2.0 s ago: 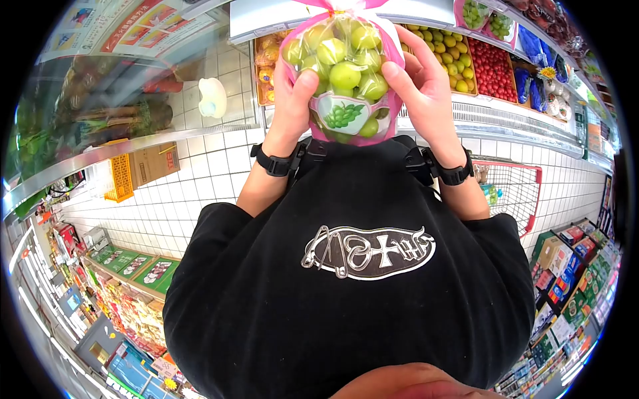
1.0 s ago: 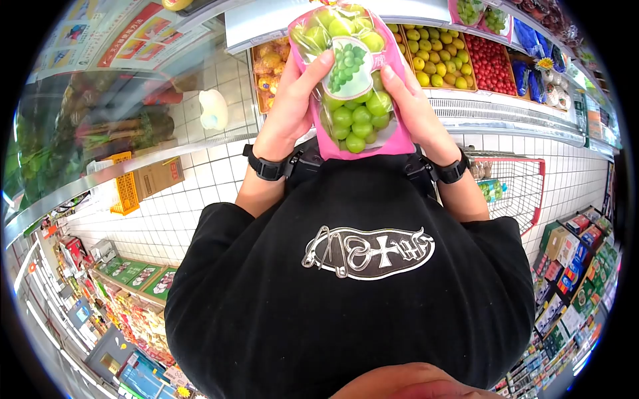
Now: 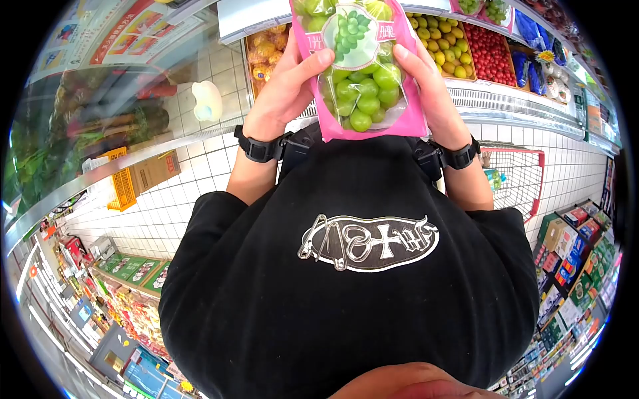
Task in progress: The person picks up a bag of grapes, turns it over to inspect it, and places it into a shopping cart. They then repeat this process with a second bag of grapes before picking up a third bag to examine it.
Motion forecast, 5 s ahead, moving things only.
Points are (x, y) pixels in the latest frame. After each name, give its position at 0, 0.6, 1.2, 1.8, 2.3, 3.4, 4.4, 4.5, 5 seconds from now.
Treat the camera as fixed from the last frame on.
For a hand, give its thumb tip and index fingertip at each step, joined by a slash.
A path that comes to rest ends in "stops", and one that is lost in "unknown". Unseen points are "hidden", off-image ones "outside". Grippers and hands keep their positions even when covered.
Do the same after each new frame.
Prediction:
pink bag of green grapes: (357, 55) (355, 38) (363, 34) (365, 36) (362, 40) (359, 40) (371, 48) (369, 53) (362, 70)
left hand: (331, 53)/(327, 16) (358, 56)/outside (370, 78)/outside (355, 91)/(325, 9) (352, 88)/(323, 17) (359, 71)/(309, 5) (365, 88)/(308, 5) (365, 97)/(302, 12) (339, 116)/(299, 47)
right hand: (398, 42)/(382, 24) (391, 49)/(389, 9) (393, 64)/(400, 5) (399, 78)/(414, 6) (399, 93)/(411, 11) (391, 67)/(413, 11) (416, 46)/outside (426, 49)/(412, 20) (450, 104)/(415, 71)

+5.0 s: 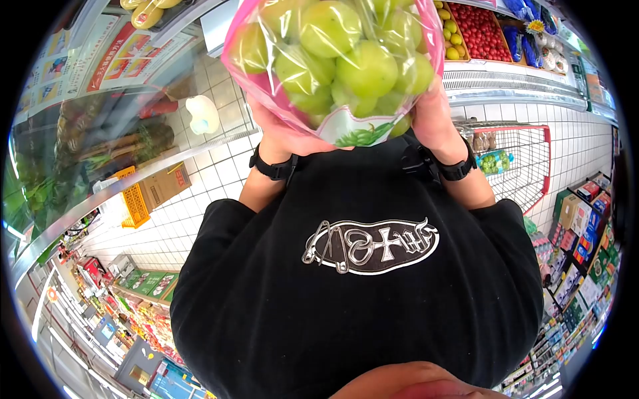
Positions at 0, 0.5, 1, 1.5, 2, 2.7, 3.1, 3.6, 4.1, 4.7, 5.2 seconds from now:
pink bag of green grapes: (334, 65) (332, 73) (377, 55) (367, 41) (352, 48) (361, 46) (375, 34) (403, 34) (409, 55) (331, 37) (266, 31)
left hand: (318, 113)/(273, 52) (284, 101)/(295, 54) (334, 59)/(316, 11) (363, 46)/(344, 2) (327, 45)/(343, 19) (353, 89)/(327, 25) (384, 94)/(321, 12) (402, 86)/(372, 12) (405, 79)/(379, 16) (356, 85)/(295, 17) (279, 68)/(236, 30)
right hand: (428, 84)/(391, 57) (410, 40)/(366, 15) (412, 46)/(374, 35) (375, 65)/(417, 2) (381, 65)/(407, 3) (372, 66)/(396, 11) (381, 70)/outside (452, 34)/(437, 1) (470, 23)/(416, 4) outside (285, 61)/outside

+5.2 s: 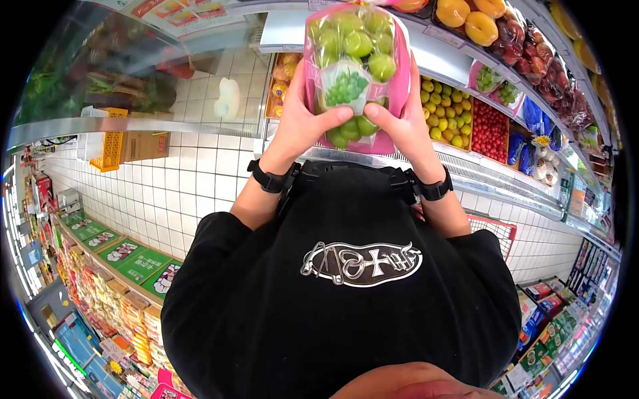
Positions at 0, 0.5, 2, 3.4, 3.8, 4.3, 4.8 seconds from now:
pink bag of green grapes: (356, 74) (345, 69) (302, 95) (314, 105) (313, 110) (315, 107) (432, 163)
left hand: (353, 111)/(327, 54) (340, 116)/(311, 48) (273, 141)/(262, 67) (301, 148)/(289, 76) (297, 152)/(289, 83) (292, 124)/(296, 80) (417, 150)/(424, 139)
right hand: (362, 109)/(401, 45) (342, 130)/(390, 51) (299, 143)/(359, 73) (314, 134)/(374, 77) (345, 118)/(374, 80) (346, 117)/(368, 80) (425, 188)/(467, 161)

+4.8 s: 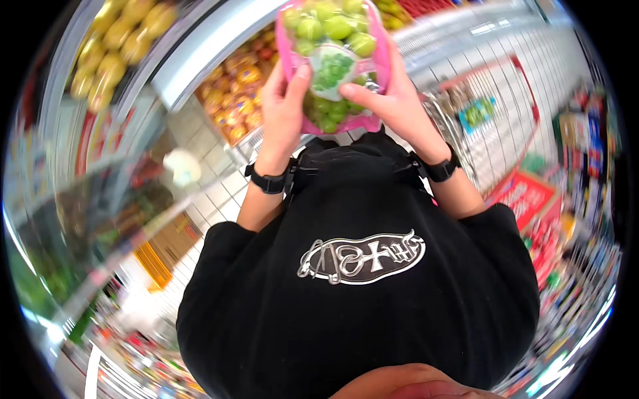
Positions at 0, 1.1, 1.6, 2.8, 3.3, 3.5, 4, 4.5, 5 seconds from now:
pink bag of green grapes: (332, 62) (495, 140) (468, 146) (491, 127) (487, 127) (487, 127) (494, 126) stops
left hand: (304, 67)/(308, 50) (502, 144)/(499, 134) (468, 155)/(462, 140) (489, 132)/(489, 124) (485, 131)/(484, 117) (486, 130)/(485, 118) (485, 118)/(482, 112) (406, 50)/(404, 44) (270, 71)/(272, 63)
right hand: (341, 90)/(369, 25) (505, 139)/(506, 141) (473, 145)/(476, 154) (493, 127)/(501, 132) (490, 128)/(501, 128) (487, 129)/(495, 130) (491, 134)/(494, 134) (496, 108)/(497, 101) (431, 8)/outside

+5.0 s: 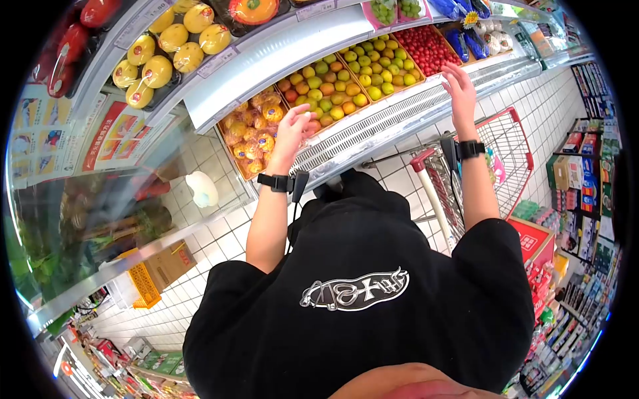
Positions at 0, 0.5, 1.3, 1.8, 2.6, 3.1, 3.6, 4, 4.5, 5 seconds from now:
pink bag of green grapes: (383, 11) (383, 11) (384, 15) (362, 37) (327, 104) (370, 107) (365, 111) (363, 114) (375, 119) (368, 138)
left hand: (307, 115)/(309, 108) (353, 46)/(336, 35) (376, 4)/(373, 6) (367, 41)/(355, 36) (321, 107)/(317, 91) (371, 117)/(346, 86) (352, 110)/(336, 86) (335, 105)/(343, 91) (361, 117)/(337, 91) (356, 130)/(344, 106)
right hand: (450, 73)/(447, 63) (407, 17)/(410, 11) (387, 0)/outside (379, 29)/(376, 32) (333, 109)/(349, 73) (383, 98)/(386, 67) (390, 100)/(385, 62) (394, 119)/(378, 72) (399, 130)/(383, 80) (383, 146)/(377, 93)

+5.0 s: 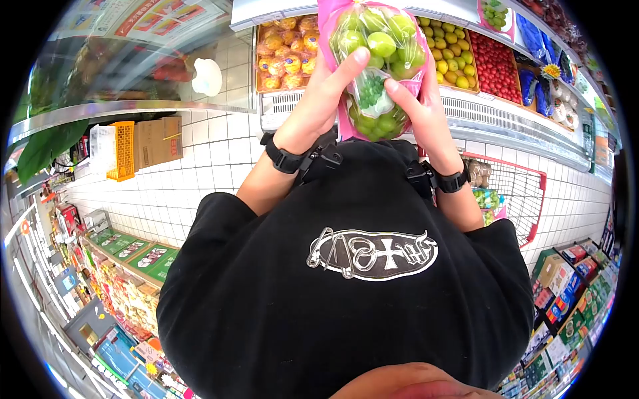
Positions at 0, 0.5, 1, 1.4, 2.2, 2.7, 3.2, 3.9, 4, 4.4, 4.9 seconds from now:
pink bag of green grapes: (373, 70) (367, 77) (372, 78) (373, 74) (358, 32) (343, 9) (346, 7) outside outside outside (308, 3)
left hand: (359, 48)/(364, 31) (342, 52)/(350, 37) (340, 43)/(355, 33) (334, 35)/(362, 30) outside outside outside (389, 14)/outside (382, 14)/outside outside outside
right hand: (386, 82)/(408, 35) (379, 86)/(399, 40) (395, 71)/(401, 39) (399, 72)/(405, 39) (365, 60)/(403, 11) (380, 3)/outside (367, 6)/outside (384, 15)/outside (382, 13)/outside (352, 20)/outside (333, 26)/outside

